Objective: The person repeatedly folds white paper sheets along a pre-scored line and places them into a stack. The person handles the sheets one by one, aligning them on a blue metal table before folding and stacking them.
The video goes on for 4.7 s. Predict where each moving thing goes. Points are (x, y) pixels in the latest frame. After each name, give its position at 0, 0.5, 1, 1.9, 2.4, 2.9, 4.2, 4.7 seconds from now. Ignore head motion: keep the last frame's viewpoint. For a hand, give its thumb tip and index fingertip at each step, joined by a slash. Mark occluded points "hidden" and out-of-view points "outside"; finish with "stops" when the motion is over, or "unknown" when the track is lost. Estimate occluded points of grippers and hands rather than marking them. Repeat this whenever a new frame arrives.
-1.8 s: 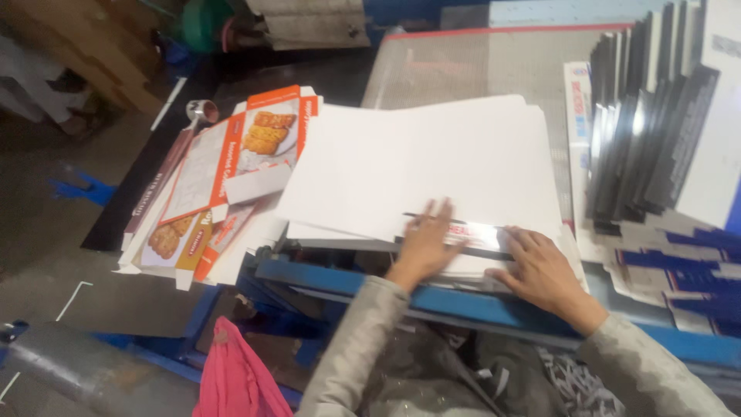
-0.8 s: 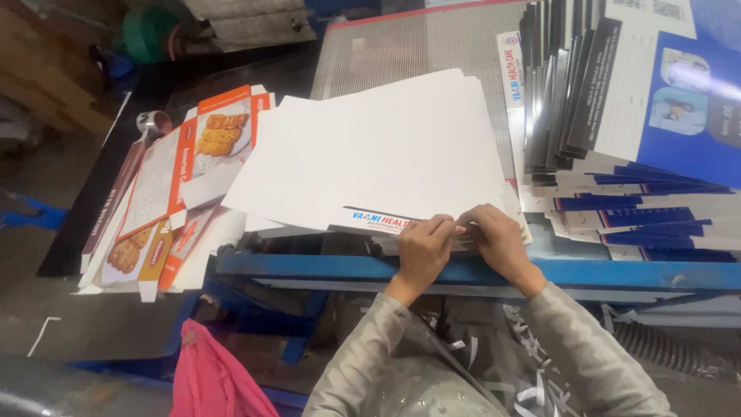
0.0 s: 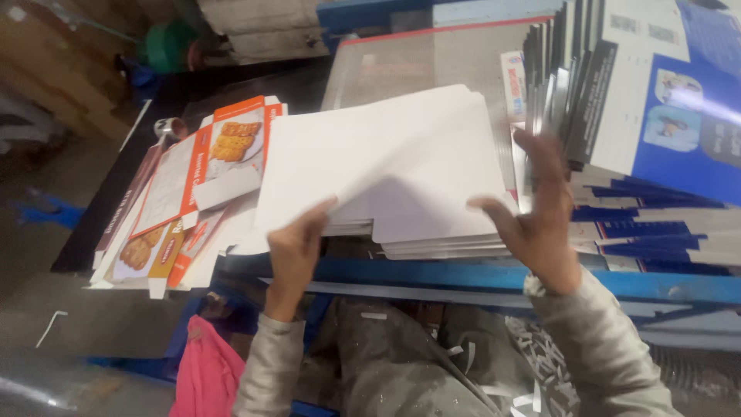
white and blue printed folder sheet: (382, 166) (565, 121) (707, 86) (624, 106) stops
white and blue printed folder sheet: (423, 197) (423, 197) (385, 166) (369, 161) (356, 160) (353, 157) (357, 159) (351, 161)
left hand: (318, 218)/(322, 203) (373, 59)/(420, 52) (467, 223)/(449, 190) (453, 218)/(445, 203) (436, 199)/(440, 193) (432, 197)/(439, 184) (422, 191)/(425, 185) (422, 196)/(422, 191)
right hand: (471, 206)/(506, 163) (557, 242)/(562, 225) (667, 166)/(654, 142) (475, 192)/(468, 187) (450, 194)/(447, 184) (453, 184)/(450, 176) (506, 223)/(504, 224) (446, 193)/(446, 183)

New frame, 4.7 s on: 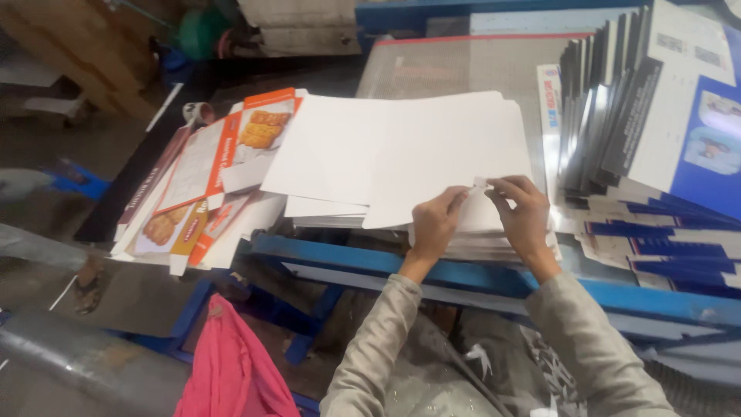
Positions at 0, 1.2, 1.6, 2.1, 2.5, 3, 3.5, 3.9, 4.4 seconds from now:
white and blue printed folder sheet: (394, 153) (393, 166) (393, 162) (390, 164) (390, 163) (388, 158) (387, 157) (400, 155) (422, 152)
left hand: (466, 194)/(466, 189) (454, 191)/(432, 169) (454, 190)/(432, 168) (453, 190)/(433, 167) (452, 192)/(433, 166) (445, 199)/(435, 163) (429, 182)/(425, 161) (407, 184)/(402, 164) (474, 225)/(471, 206)
right hand: (490, 193)/(491, 183) (497, 195)/(511, 203) (495, 193)/(509, 198) (496, 183)/(500, 190) (480, 186)/(476, 154) (431, 179)/(444, 149) (446, 172)/(456, 139) (475, 215)/(487, 191) (495, 219)/(502, 216)

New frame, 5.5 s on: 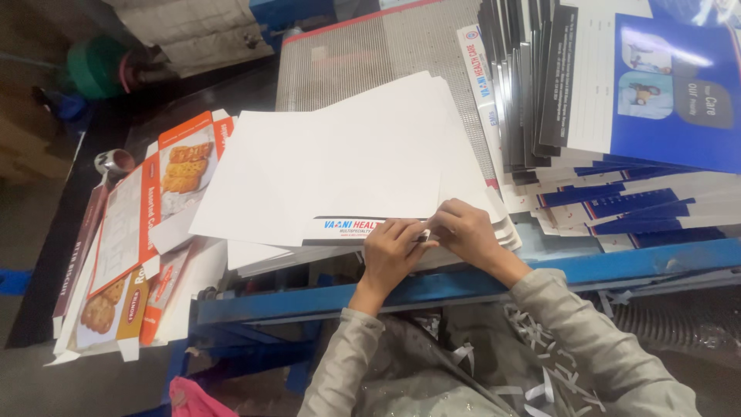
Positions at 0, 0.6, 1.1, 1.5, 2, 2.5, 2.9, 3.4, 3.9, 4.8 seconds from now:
white and blue printed folder sheet: (324, 168) (336, 156) (342, 168) (500, 147) outside (681, 63) (650, 64) (571, 102) stops
white and blue printed folder sheet: hidden hidden (406, 194) (406, 194) (406, 194) (348, 195) (318, 210) (322, 209) (320, 208) (316, 184)
left hand: (434, 238)/(424, 227) (431, 235)/(421, 229) (296, 231)/(298, 221) (186, 100)/(230, 89) outside (412, 189)/(399, 180) (409, 220)/(390, 206) (444, 245)/(413, 207) (387, 275)/(358, 238) (444, 232)/(421, 189)
right hand: (434, 231)/(432, 223) (435, 233)/(436, 225) (443, 270)/(464, 230) (513, 285)/(527, 281) (682, 229)/(690, 199) (662, 156)/(634, 117) (674, 166)/(640, 126) (501, 234)/(490, 191) (503, 265)/(483, 220) (473, 233)/(446, 196)

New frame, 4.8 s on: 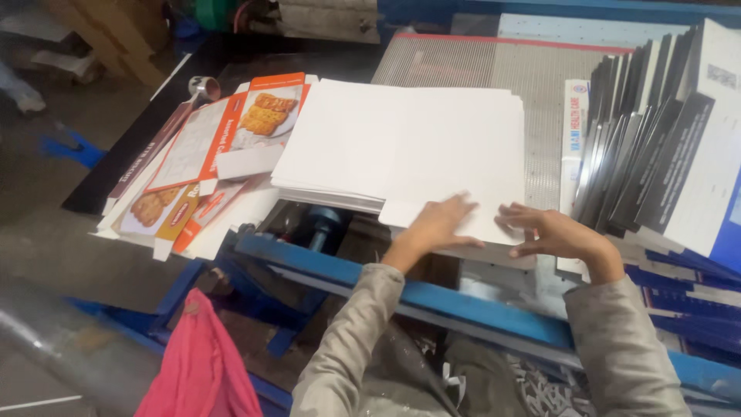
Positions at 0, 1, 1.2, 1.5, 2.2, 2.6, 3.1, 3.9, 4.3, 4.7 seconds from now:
white and blue printed folder sheet: (399, 151) (406, 134) (404, 132) (404, 131) (405, 128) (408, 128) (407, 129) (410, 126) (405, 126) (401, 130)
left hand: (484, 246)/(475, 200) (475, 208)/(491, 193) (476, 208)/(489, 195) (476, 209)/(490, 196) (478, 206)/(490, 192) (477, 205)/(490, 190) (479, 207)/(494, 191) (475, 188)/(475, 186) (480, 190)/(480, 189) (468, 193)/(454, 163)
right hand: (512, 257)/(497, 214) (498, 200)/(497, 190) (497, 200)/(495, 191) (495, 202)/(495, 193) (496, 197)/(496, 189) (499, 194)/(501, 184) (495, 194)/(497, 188) (476, 257)/(469, 250) (496, 199)/(497, 187) (499, 202)/(497, 200)

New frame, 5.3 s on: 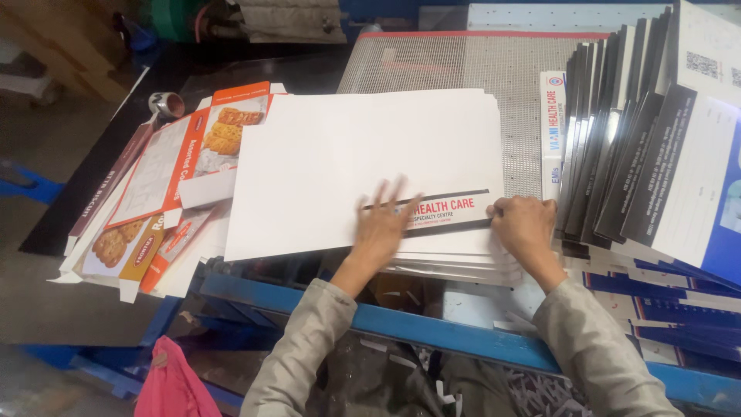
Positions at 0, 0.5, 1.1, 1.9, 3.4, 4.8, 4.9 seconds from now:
white and blue printed folder sheet: (365, 174) (363, 170) (363, 168) (373, 172) (393, 167) (475, 68) (603, 49)
left hand: (409, 220)/(412, 193) (421, 238)/(429, 212) (422, 224)/(428, 201) (368, 202)/(358, 181) (458, 278)/(469, 254) (325, 32)/(299, 16) outside
right hand: (492, 209)/(495, 213) (421, 234)/(428, 185) (432, 180)/(435, 144) (456, 254)/(473, 218) (481, 279)/(475, 253) (496, 228)/(496, 202) (495, 228)/(495, 205)

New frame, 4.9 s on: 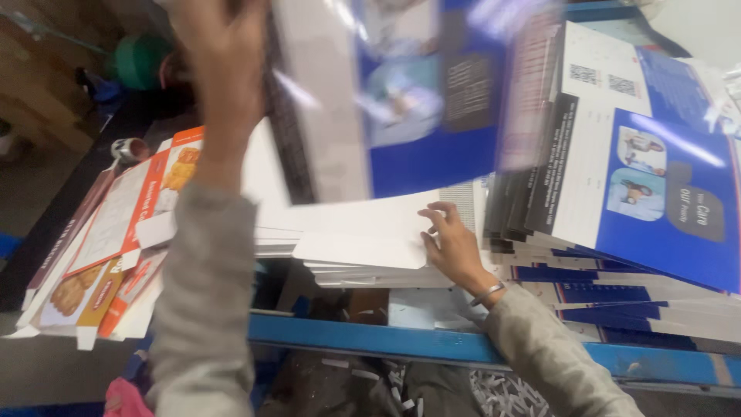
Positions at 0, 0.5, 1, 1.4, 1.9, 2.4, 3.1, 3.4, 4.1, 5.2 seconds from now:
white and blue printed folder sheet: (399, 81) (653, 147) (651, 155) (613, 153) stops
white and blue printed folder sheet: (342, 222) (342, 222) (342, 222) (342, 222) (295, 199) (273, 202) (275, 198) (269, 200) (268, 199) (292, 188)
left hand: (286, 16)/outside (559, 86)/(536, 60) (558, 113)/(534, 96) (523, 137)/(494, 112) (406, 269)/(400, 247) (401, 250)/(404, 239) (399, 256)/(408, 246) (402, 251)/(404, 241) (390, 250)/(395, 240) (342, 225)/(325, 216)
right hand: (424, 237)/(421, 215) (413, 251)/(417, 225) (424, 229)/(416, 212) (406, 273)/(405, 250) (415, 248)/(415, 243) (411, 246)/(409, 238) (413, 240)/(411, 232) (407, 245)/(404, 237) (428, 229)/(429, 226) (439, 226)/(442, 224)

